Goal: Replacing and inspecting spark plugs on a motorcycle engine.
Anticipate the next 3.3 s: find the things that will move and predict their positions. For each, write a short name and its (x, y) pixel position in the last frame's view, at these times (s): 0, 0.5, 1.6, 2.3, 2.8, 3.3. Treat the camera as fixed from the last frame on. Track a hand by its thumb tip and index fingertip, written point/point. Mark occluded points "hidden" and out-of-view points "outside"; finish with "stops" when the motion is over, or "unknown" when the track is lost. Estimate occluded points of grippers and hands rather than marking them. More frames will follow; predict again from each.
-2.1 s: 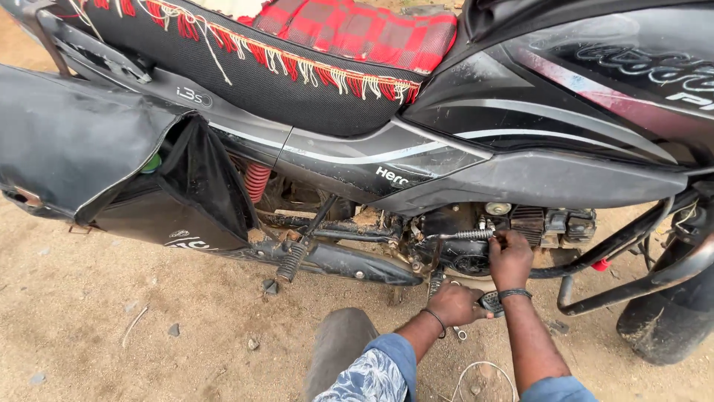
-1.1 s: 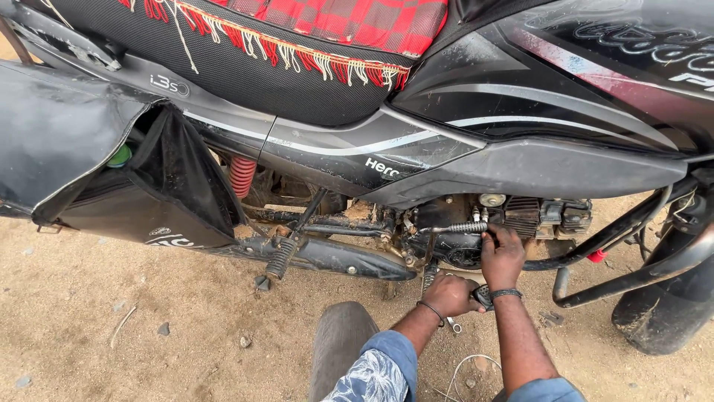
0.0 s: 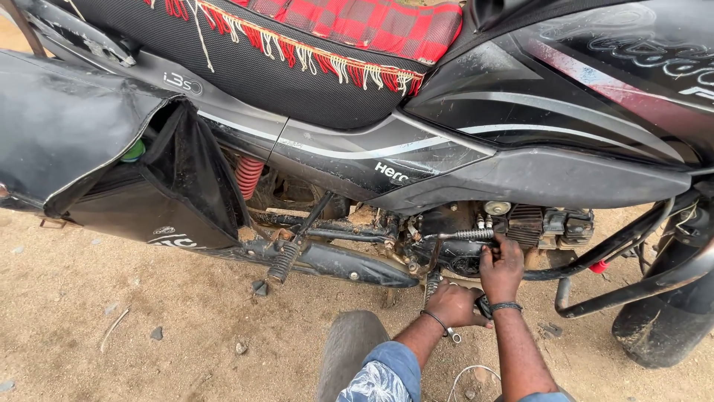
left hand: (491, 329)/(479, 299) (492, 330)/(476, 306) (495, 332)/(477, 304) (497, 331)/(479, 305) (466, 305)/(465, 290) (462, 313)/(451, 283)

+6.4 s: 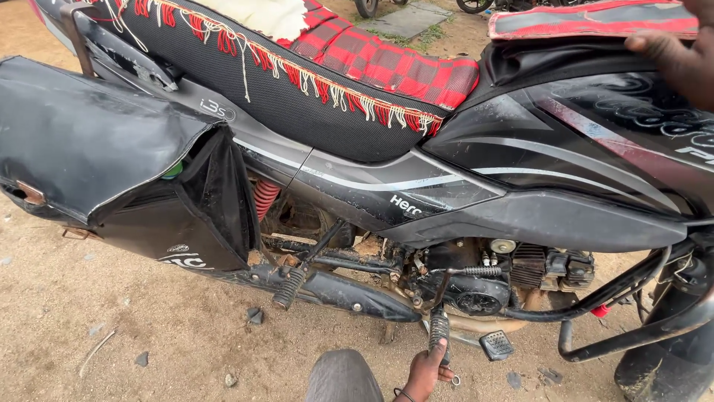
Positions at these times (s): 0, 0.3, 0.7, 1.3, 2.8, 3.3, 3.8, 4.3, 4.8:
right hand: (619, 49)/(653, 21) (615, 86)/(659, 36) (605, 94)/(655, 51) (608, 91)/(649, 47) (607, 91)/(652, 47) (607, 100)/(655, 57) (605, 109)/(654, 69) (599, 104)/(644, 62) (603, 95)/(651, 49)

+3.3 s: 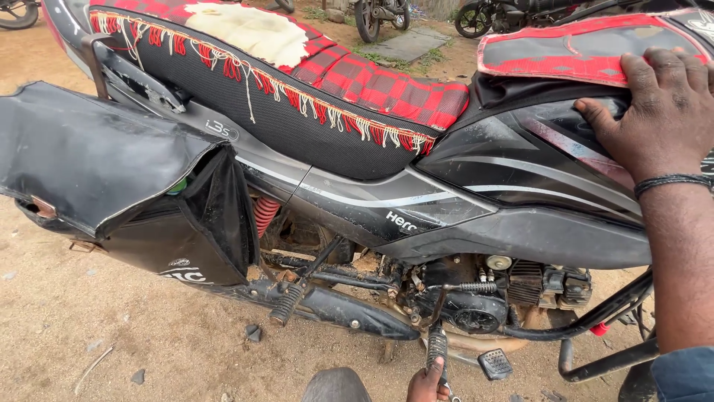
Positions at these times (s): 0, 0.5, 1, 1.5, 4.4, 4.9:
right hand: (594, 122)/(637, 84) (592, 131)/(637, 95) (587, 125)/(627, 87) (590, 117)/(633, 77) (534, 228)/(558, 212) (450, 337)/(472, 317)

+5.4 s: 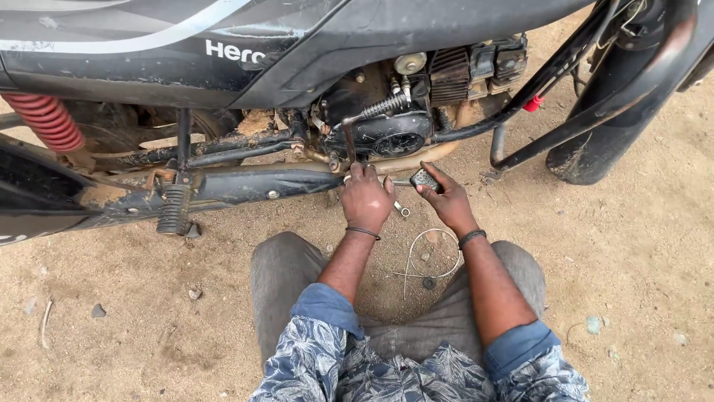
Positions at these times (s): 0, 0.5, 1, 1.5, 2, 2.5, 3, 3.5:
metal kick-start lever with ribbed grip: (347, 123) (347, 123) (347, 123) (347, 123) (347, 123) (347, 123) (277, 194) (277, 204)
left hand: (389, 181)/(368, 173) (386, 187)/(364, 174) (380, 181)/(367, 173) (383, 186)/(366, 176) (435, 121)/(414, 75) (326, 197)/(290, 164) (271, 211)/(236, 191) (264, 226)/(256, 221)
right hand: (418, 188)/(424, 164) (409, 202)/(432, 176) (451, 162)/(452, 162) (435, 125)/(445, 118) (434, 118)/(443, 122) (453, 112)/(448, 123) (440, 117)/(444, 124) (439, 126)/(442, 127)

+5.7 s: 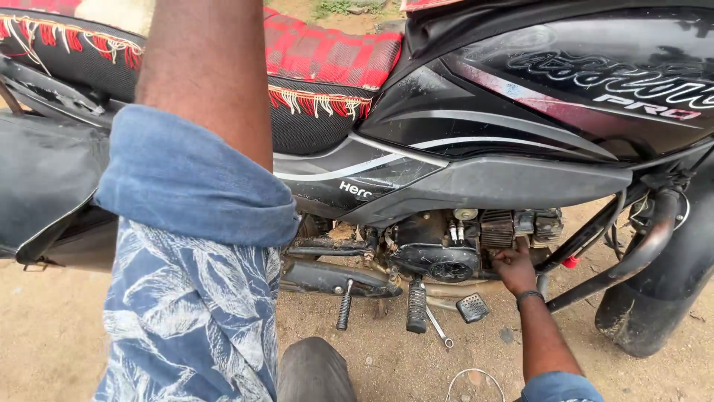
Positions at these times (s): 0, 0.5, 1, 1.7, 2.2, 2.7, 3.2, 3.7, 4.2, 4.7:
metal kick-start lever with ribbed grip: (349, 284) (349, 284) (349, 284) (344, 265) (379, 290) (337, 269) (343, 271) (371, 294) (333, 291) (335, 268)
right hand: (495, 262)/(495, 257) (494, 247)/(497, 249) (501, 234)/(506, 232) (491, 242)/(492, 241) (487, 241)/(488, 237) (492, 237)/(495, 234) (495, 247)/(497, 243) (479, 248)/(480, 243) stops

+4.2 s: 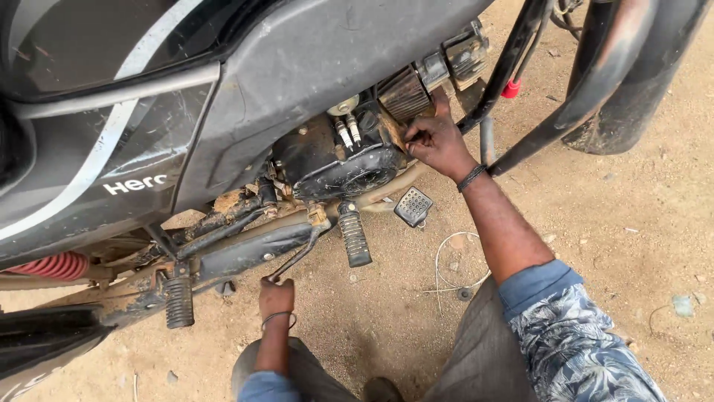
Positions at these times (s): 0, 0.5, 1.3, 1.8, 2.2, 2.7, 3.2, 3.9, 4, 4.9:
metal kick-start lever with ribbed grip: (288, 264) (256, 263) (325, 252) (281, 254) (257, 254) (253, 248) (250, 254) (306, 264) (329, 259) (265, 220)
left hand: (287, 278)/(271, 277) (261, 278)/(223, 263) (335, 259)/(335, 265) (277, 274)/(277, 279) (247, 262)/(244, 259) (240, 259)/(227, 253) (259, 265)/(229, 247) (309, 272)/(304, 273) (345, 260)/(343, 266) (282, 237)/(242, 215)
right hand: (411, 144)/(409, 136) (409, 145)/(412, 141) (402, 142)/(402, 135) (424, 138)/(419, 120) (456, 156)/(443, 133) (429, 80)/(434, 70) (399, 101)/(428, 70) (396, 110)/(413, 87) (392, 103)/(410, 80) (410, 74)/(433, 42)

